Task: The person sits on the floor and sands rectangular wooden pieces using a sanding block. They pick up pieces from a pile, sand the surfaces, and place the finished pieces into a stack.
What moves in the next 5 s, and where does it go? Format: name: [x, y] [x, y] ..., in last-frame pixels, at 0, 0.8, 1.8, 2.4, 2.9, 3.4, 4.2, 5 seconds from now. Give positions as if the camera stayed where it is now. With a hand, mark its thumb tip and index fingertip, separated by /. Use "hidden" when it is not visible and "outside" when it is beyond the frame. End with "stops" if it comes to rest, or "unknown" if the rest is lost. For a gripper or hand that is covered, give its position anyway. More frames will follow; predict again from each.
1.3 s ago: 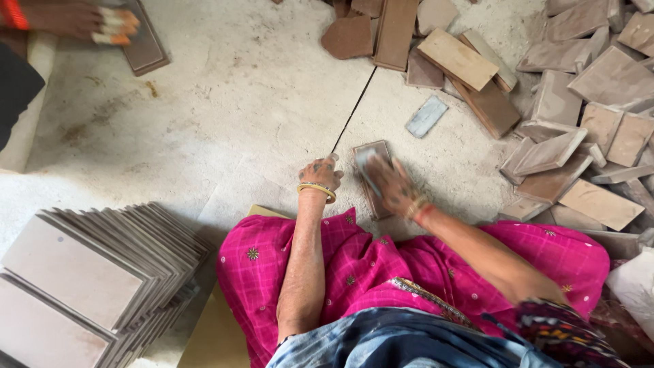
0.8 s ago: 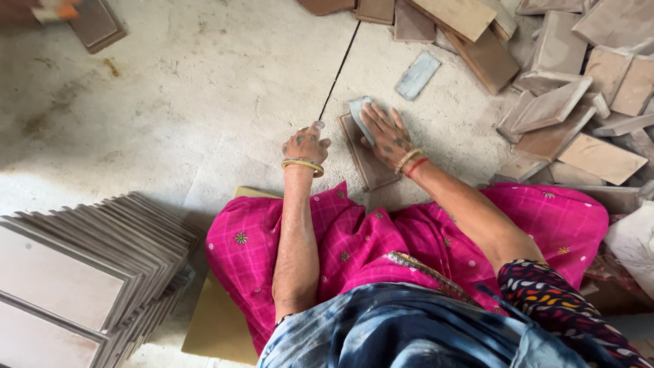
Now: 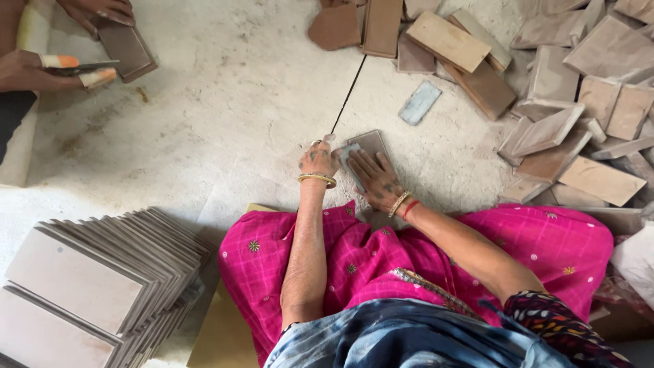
brown rectangular wooden piece: [370, 167] [373, 170] [359, 158] [363, 159] [362, 162] [362, 160] [364, 175] [371, 177]
blue-grey sanding block: [350, 163] [365, 162] [400, 169] [331, 152] [346, 154] [367, 151] [396, 165] [399, 164]
left hand: [339, 152]/[331, 135] [358, 144]/[355, 121] [322, 124]/[328, 128] [298, 136]/[335, 125] [302, 140]/[340, 129] [323, 138]/[341, 133] [355, 185]/[355, 166] [356, 188]/[346, 171]
right hand: [353, 182]/[349, 153] [376, 193]/[363, 170] [404, 183]/[404, 166] [336, 175]/[341, 146] [345, 179]/[352, 148] [357, 167]/[369, 138] [392, 176]/[397, 161] [399, 176]/[400, 154]

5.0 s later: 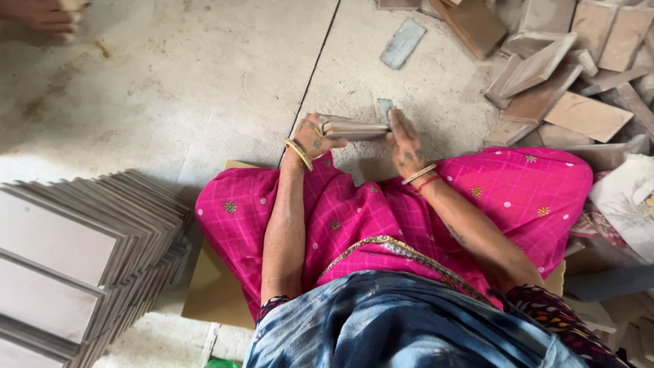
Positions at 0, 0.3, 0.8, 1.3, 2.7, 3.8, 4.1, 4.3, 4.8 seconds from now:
brown rectangular wooden piece: [355, 129] [356, 129] [359, 129] [354, 124] [352, 126] [356, 126] [366, 123] [359, 126] [364, 112]
blue-grey sanding block: [386, 116] [319, 116] [312, 115] [401, 122] [380, 117] [356, 118] [339, 122] [327, 129] [410, 95]
left hand: [343, 144]/[332, 127] [338, 140]/[336, 128] [336, 132]/[337, 121] [341, 137]/[319, 116] [347, 140]/[330, 121] [358, 140]/[345, 117] [353, 137]/[348, 117] [343, 140]/[337, 117] [351, 140]/[341, 114]
right hand: [386, 128]/[386, 105] [337, 141]/[333, 119] [328, 147]/[325, 120] [402, 131]/[403, 108] [383, 131]/[382, 105] [366, 131]/[359, 102] [351, 136]/[346, 106] [343, 137]/[335, 109] [409, 103]/[403, 98]

